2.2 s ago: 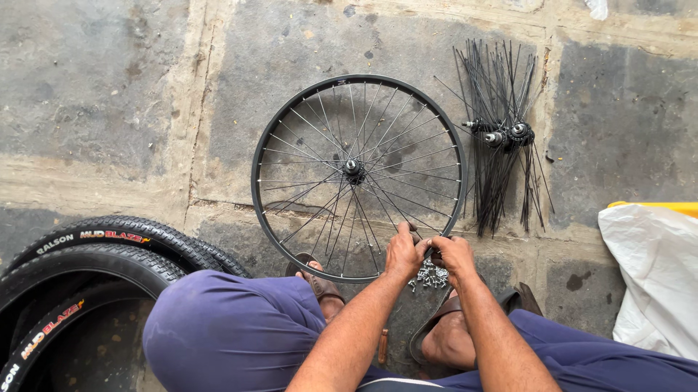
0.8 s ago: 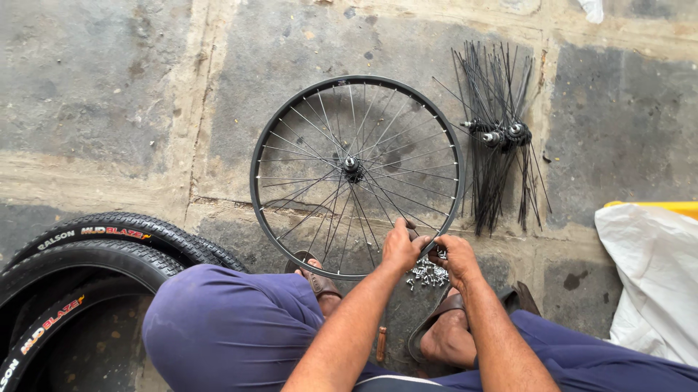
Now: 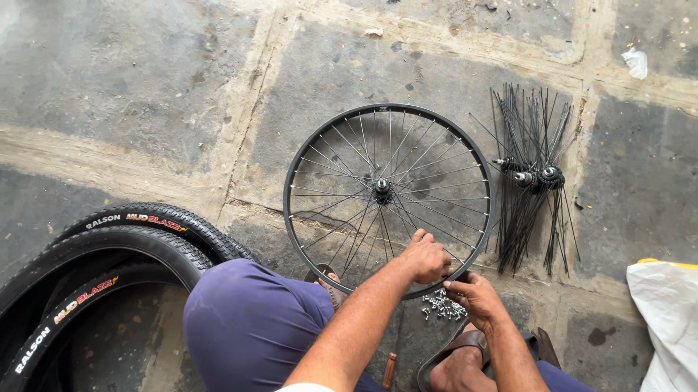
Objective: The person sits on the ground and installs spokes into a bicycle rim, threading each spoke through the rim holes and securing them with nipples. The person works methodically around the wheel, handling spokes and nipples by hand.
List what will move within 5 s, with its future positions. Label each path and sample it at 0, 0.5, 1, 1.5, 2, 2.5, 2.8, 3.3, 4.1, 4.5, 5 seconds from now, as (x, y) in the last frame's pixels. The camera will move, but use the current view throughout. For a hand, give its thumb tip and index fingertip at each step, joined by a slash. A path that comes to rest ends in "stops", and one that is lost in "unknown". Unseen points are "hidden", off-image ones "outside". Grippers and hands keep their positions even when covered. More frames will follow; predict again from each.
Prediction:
left hand: (463, 273)/(455, 269) (462, 273)/(453, 270) (393, 210)/(379, 201) (414, 199)/(412, 200) (382, 242)/(376, 205) (439, 271)/(421, 265) (455, 259)/(442, 251) (453, 256)/(436, 252) (450, 254)/(433, 253) (451, 264)/(431, 259) (455, 281)/(460, 261)
right hand: (443, 278)/(443, 268) (451, 276)/(445, 269) (450, 270)/(445, 265) (454, 267)/(450, 259) (442, 272)/(441, 268) (436, 278)/(443, 278) (451, 277)/(453, 279) (447, 279)/(446, 273) (442, 280)/(441, 274) (442, 277)/(444, 274) (435, 270)/(436, 261)

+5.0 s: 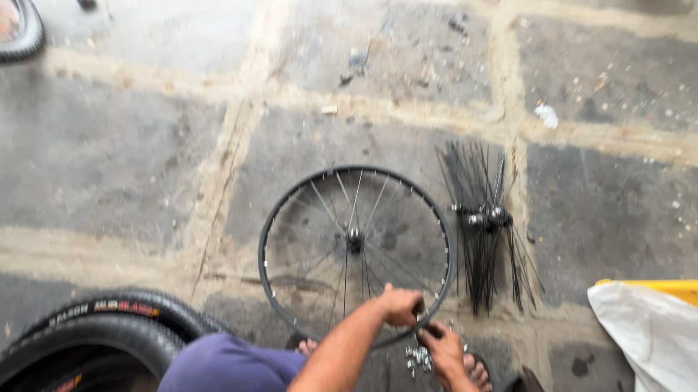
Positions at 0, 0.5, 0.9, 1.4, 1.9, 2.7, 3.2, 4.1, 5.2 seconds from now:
left hand: (430, 331)/(432, 309) (427, 325)/(430, 311) (429, 330)/(430, 313) (426, 326)/(429, 312) (427, 330)/(428, 316) (430, 333)/(429, 319) (418, 330)/(422, 323) (402, 326)/(386, 311) (427, 301)/(408, 284)
right hand: (412, 322)/(412, 313) (401, 315)/(404, 302) (399, 311)/(403, 299) (404, 320)/(408, 310) (411, 325)/(412, 311) (411, 333)/(411, 325) (407, 338)/(402, 329) (416, 323)/(415, 313) (428, 319)/(428, 315)

